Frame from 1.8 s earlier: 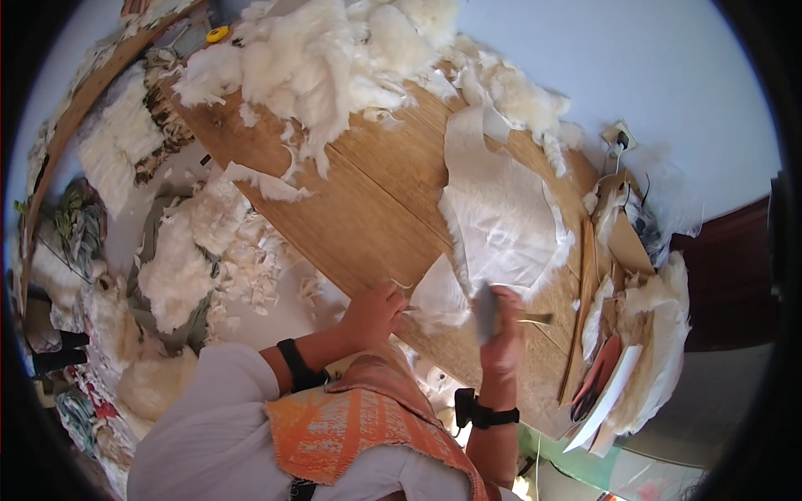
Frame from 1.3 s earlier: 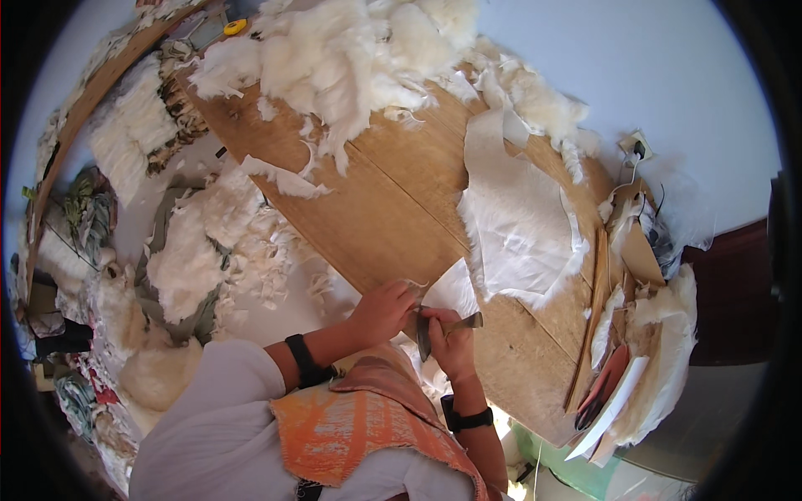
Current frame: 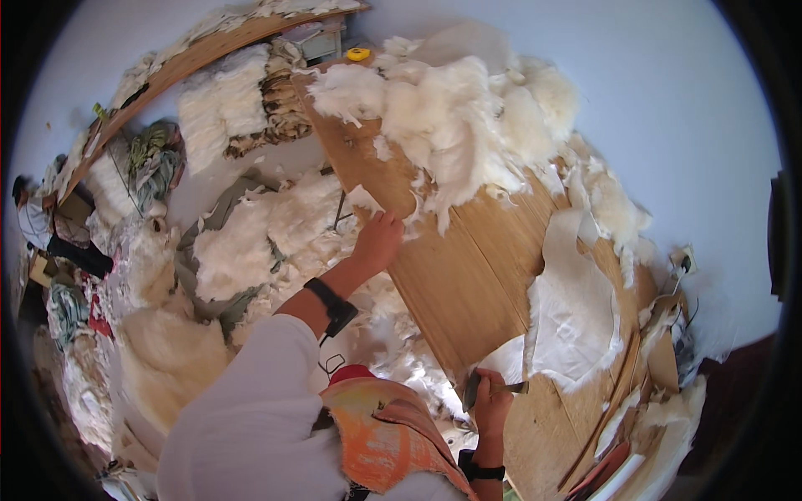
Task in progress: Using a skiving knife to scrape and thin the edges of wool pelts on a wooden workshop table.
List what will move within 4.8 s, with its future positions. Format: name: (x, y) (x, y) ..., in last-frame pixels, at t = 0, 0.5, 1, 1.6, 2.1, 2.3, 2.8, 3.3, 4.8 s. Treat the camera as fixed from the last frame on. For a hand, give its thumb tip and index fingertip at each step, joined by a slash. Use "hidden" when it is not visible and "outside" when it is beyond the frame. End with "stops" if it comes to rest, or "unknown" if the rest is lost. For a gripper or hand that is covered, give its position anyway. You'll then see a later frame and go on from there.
skiving knife with curved blade and brass handle: (486, 388) (487, 390) (550, 426) hidden hidden hidden hidden hidden hidden
left hand: (397, 238)/(397, 229) (423, 207)/(422, 189) (320, 270)/(318, 255) (324, 430)/(324, 426) (248, 404)/(249, 402) (228, 407)/(227, 407) (274, 420)/(279, 421) (278, 413)/(284, 413) (298, 428)/(302, 424)
right hand: (485, 380)/(479, 375) (493, 383)/(487, 376) (552, 414)/(551, 417) (408, 385)/(408, 375) (277, 347)/(277, 343) (235, 334)/(234, 331) (201, 307)/(202, 309) (173, 337)/(177, 341) (176, 372)/(180, 373)

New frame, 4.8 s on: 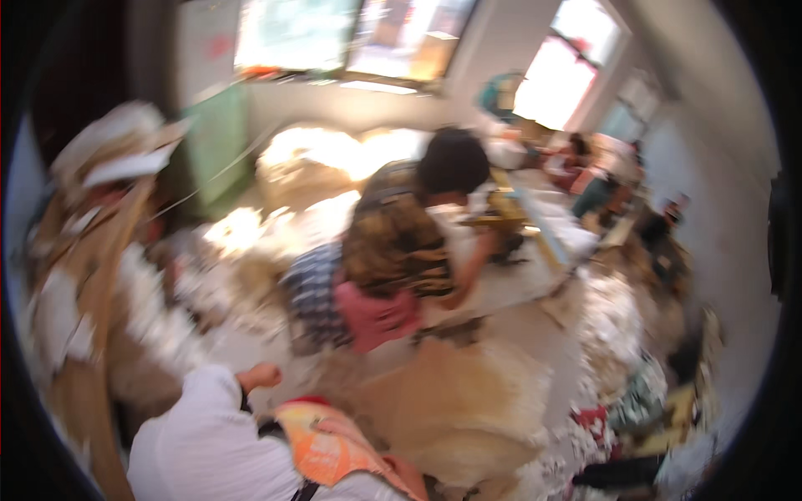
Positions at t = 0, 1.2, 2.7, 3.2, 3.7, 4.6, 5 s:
small triangular wool pelt piece: (83, 347) (83, 347) (83, 347) (83, 347) (84, 330) (86, 308) (84, 308)
needle with white thread: hidden (140, 210) (60, 264) (116, 241) (99, 261) (77, 293) (78, 294)
left hand: (278, 380)/(276, 382) (115, 332)/(110, 330) (66, 253)/(64, 249) (96, 368)/(104, 368) (81, 341)/(85, 344) (82, 319)/(84, 324) (79, 329)/(77, 334)
right hand: (381, 465)/(380, 462) (140, 213)/(138, 210) (60, 256)/(59, 257) (140, 64)/(136, 63) (74, 240)/(76, 241) (78, 296)/(79, 294) (78, 297)/(79, 294)

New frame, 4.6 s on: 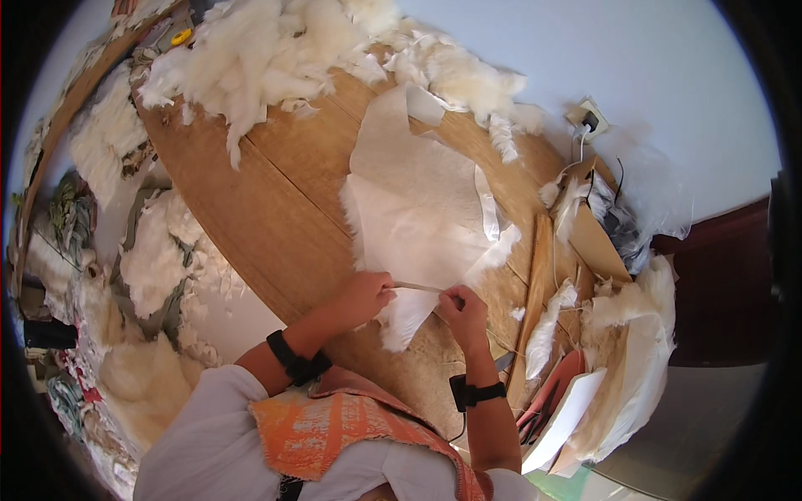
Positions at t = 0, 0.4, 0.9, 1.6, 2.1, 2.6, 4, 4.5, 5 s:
small triangular wool pelt piece: (406, 313) (405, 311) (411, 318) (417, 315) (419, 311) (416, 314) (413, 315) (411, 318) (405, 331)
needle with white thread: (449, 296) (447, 296) (448, 291) (441, 281) (440, 280) (436, 281) (416, 403) (422, 482) (429, 401)
left hand: (392, 297)/(390, 291) (379, 285)/(375, 274) (420, 308)/(422, 280) (426, 287)/(432, 282) (428, 288)/(434, 282) (427, 287)/(431, 282) (426, 287)/(431, 278) (425, 286)/(428, 281) (428, 314)/(433, 305)
right hand: (443, 296)/(446, 298) (443, 294)/(447, 297) (447, 296)/(452, 289) (447, 287)/(450, 282) (455, 281)/(448, 278) (440, 293)/(437, 274) (418, 408)/(416, 403) (431, 496)/(420, 493) (436, 409)/(431, 408)

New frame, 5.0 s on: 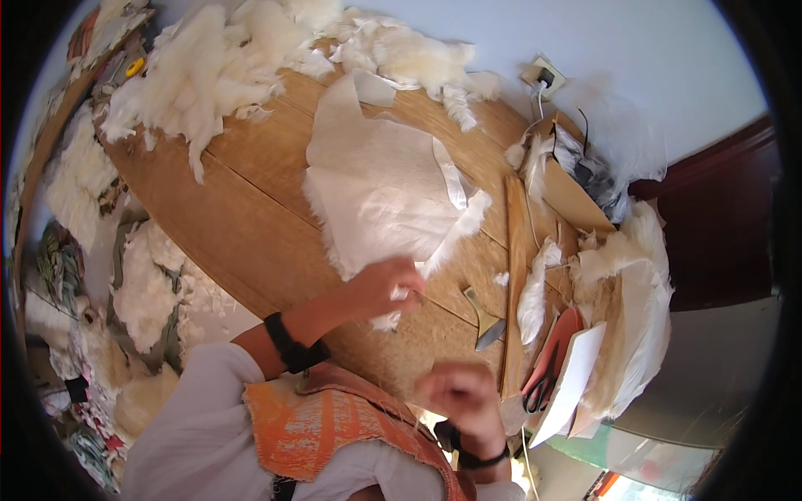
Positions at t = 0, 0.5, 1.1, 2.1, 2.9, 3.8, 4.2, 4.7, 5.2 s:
small triangular wool pelt piece: (387, 313) (390, 303) stops
needle with white thread: (417, 380) (404, 350) (430, 375) (426, 272) (518, 400) (581, 391) (611, 371) (471, 475) (431, 301)
left hand: (408, 292)/(410, 282) (426, 267)/(427, 262) (411, 247)/(408, 242) (399, 254)/(399, 248) (406, 247)/(406, 243) (408, 267)/(412, 258) (407, 270)/(413, 257) (404, 264)/(411, 257) (406, 259)/(407, 256)
right hand: (426, 387)/(420, 385) (405, 351)/(406, 346) (432, 382)/(432, 377) (428, 269)/(432, 269) (519, 406)/(519, 408) (579, 397)/(579, 403) (612, 383)/(611, 388) (476, 479)/(474, 471) (431, 311)/(438, 302)

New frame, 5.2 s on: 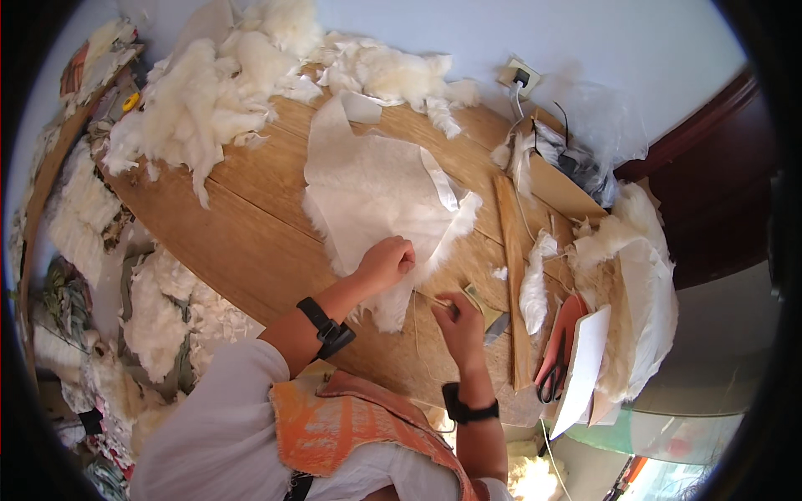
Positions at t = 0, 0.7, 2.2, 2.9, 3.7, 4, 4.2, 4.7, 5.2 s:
needle with white thread: (434, 301) (401, 332) (409, 298) (436, 315) (486, 334) (488, 322) (494, 335) (441, 228) (382, 273)
left hand: (406, 264)/(407, 261) (403, 265)/(410, 260) (405, 264)/(407, 261) (405, 271)/(410, 277) (449, 362)/(461, 362) (355, 330)/(354, 341) (324, 315)/(324, 322) (372, 289)/(364, 285) (367, 284)/(362, 271)
right hand: (435, 310)/(441, 301) (400, 337)/(400, 333) (411, 300)/(411, 297) (443, 315)/(448, 315) (529, 313)/(524, 310) (650, 308)/(646, 292) (706, 330)/(713, 322) (455, 238)/(445, 226) (389, 276)/(384, 264)

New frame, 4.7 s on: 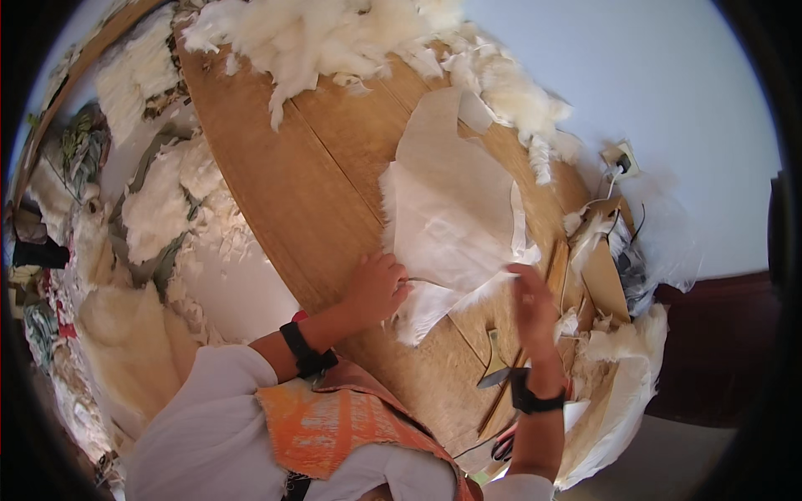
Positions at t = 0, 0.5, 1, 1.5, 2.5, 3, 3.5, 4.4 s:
needle with white thread: (506, 271) (423, 280) (420, 277) (426, 262) (424, 270) (560, 259) (435, 277) (388, 400)
left hand: (406, 290)/(400, 283) (405, 285)/(408, 272) (406, 285)/(412, 271) (405, 277)/(410, 271) (418, 266)/(418, 262) (408, 276)/(409, 272) (404, 274)/(407, 271) (400, 280)/(402, 268)
right hand: (513, 286)/(510, 270) (427, 286)/(430, 274) (426, 280)/(429, 274) (436, 263)/(432, 259) (426, 270)/(422, 268) (636, 271)/(629, 269) (445, 292)/(447, 277) (387, 430)/(383, 417)

